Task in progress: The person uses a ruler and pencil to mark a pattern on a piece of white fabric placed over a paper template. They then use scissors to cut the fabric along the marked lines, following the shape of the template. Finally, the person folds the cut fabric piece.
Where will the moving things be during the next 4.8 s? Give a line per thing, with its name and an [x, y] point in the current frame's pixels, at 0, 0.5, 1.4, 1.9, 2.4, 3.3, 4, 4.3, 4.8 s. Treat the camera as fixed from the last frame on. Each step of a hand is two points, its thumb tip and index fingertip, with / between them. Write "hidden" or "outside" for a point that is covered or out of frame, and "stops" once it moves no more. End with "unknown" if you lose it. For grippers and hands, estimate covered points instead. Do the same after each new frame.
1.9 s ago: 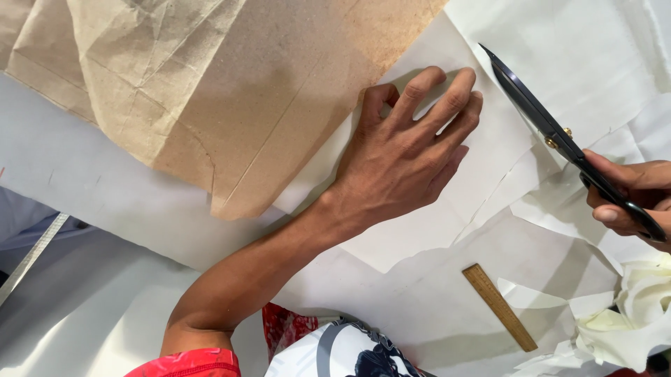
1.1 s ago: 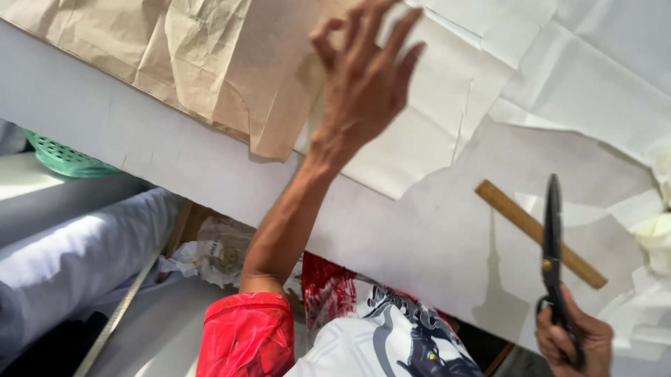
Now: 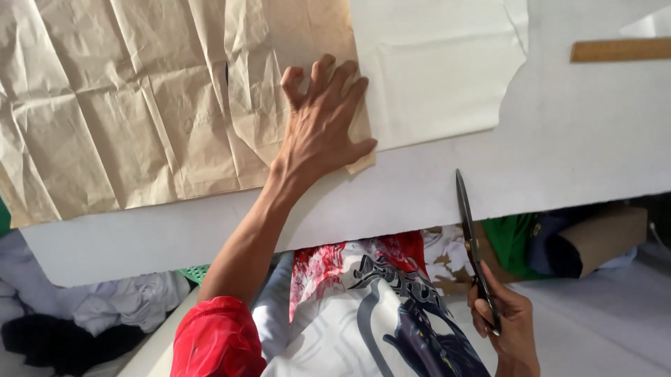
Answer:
black tailor's scissors: [472, 247] [425, 248] [417, 232] [408, 213] [406, 208] [407, 209] [406, 197] [406, 185] [406, 174]
right hand: [476, 303]/[487, 261] [415, 307]/[433, 268] [413, 280]/[424, 242] [402, 262]/[416, 229] [400, 257]/[415, 224] [401, 264]/[416, 227] [400, 250]/[416, 215] [398, 237]/[414, 203] [400, 230]/[415, 192]

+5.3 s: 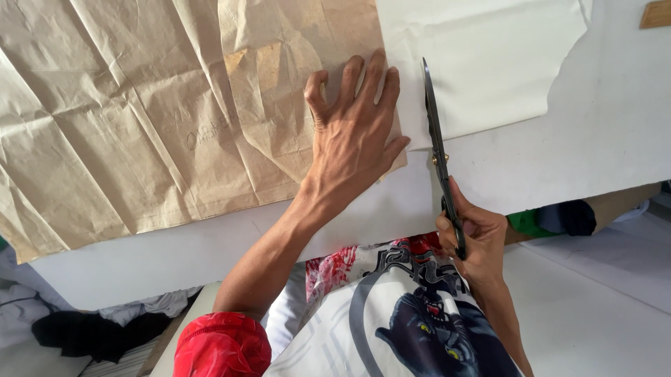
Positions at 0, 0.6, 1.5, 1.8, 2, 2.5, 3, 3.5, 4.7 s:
black tailor's scissors: [440, 159] [440, 144] [437, 123] [440, 110] [437, 106] [438, 90] [436, 76] [436, 65] [431, 45]
left hand: [400, 138]/[386, 76] [399, 139]/[386, 75] [398, 138]/[387, 73] [397, 136]/[386, 72] [397, 136]/[386, 70] [390, 132]/[385, 72] [382, 130]/[382, 70] [380, 127]/[381, 69] [369, 111]/[379, 68]
right hand: [436, 223]/[451, 181] [439, 208]/[451, 165] [435, 188]/[448, 144] [440, 177]/[450, 133] [436, 174]/[448, 130] [438, 158]/[447, 115] [436, 146]/[446, 102] [437, 135]/[446, 90] [432, 117]/[445, 69]

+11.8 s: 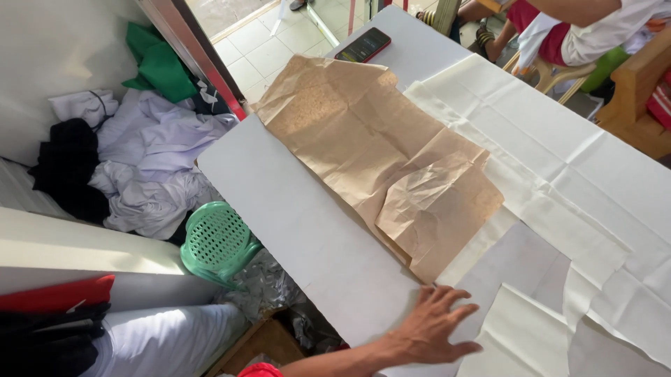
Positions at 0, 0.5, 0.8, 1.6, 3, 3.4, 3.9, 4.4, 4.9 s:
cream fabric piece: [521, 340] [521, 340] [521, 340] [494, 353] [453, 341] [445, 349] outside outside outside
left hand: [481, 350]/[477, 306] [479, 361]/[485, 326] [481, 351]/[488, 322] outside [389, 362]/[362, 320] [368, 304]/[358, 287] [335, 275]/[334, 292] [379, 306]/[365, 288] [375, 288]/[359, 286]

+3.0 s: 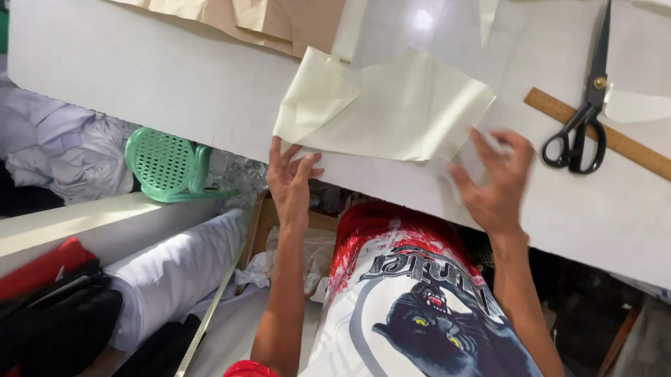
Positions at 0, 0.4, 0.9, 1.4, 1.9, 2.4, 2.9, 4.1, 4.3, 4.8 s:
cream fabric piece: [386, 110] [384, 124] [382, 161] [393, 161] [399, 160] [418, 98] [416, 135] [381, 122] [366, 125] [364, 127]
left hand: [307, 156]/[273, 136] [274, 119]/[251, 107] [200, 102]/[203, 119] [277, 111]/[257, 103] [267, 97]/[256, 106] [195, 46]/[167, 46] [257, 132]/[264, 122] [313, 107]/[306, 113] [296, 120]/[289, 118] [295, 116]/[278, 117]
right hand: [450, 164]/[472, 132] [456, 176]/[455, 169] [522, 163]/[535, 193] [517, 159]/[524, 164] [527, 161]/[531, 165] outside/[656, 185] [539, 203]/[547, 200] [434, 136]/[446, 153] [421, 134]/[447, 143] [425, 129]/[438, 138]

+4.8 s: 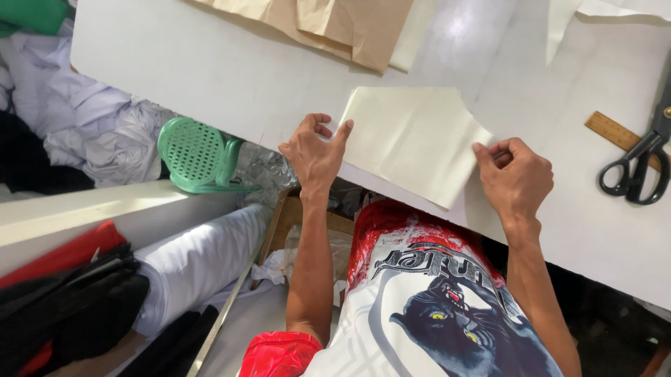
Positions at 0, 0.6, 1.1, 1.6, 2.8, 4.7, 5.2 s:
cream fabric piece: [413, 139] [529, 174] [558, 180] [543, 171] [497, 165] stops
brown paper template: [320, 23] [320, 23] [320, 23] [320, 23] outside outside hidden
black ring-shaped weight: hidden hidden hidden hidden hidden [260, 87] [227, 87]
left hand: [349, 123]/[331, 122] [444, 144]/[441, 135] [486, 132]/[481, 125] [472, 126]/[462, 107] outside [294, 85]/[224, 72] [259, 75]/[192, 73]
right hand: [477, 146]/[490, 157] [578, 184]/[583, 179] outside [632, 173]/[653, 146] [562, 139]/[568, 118] outside unknown

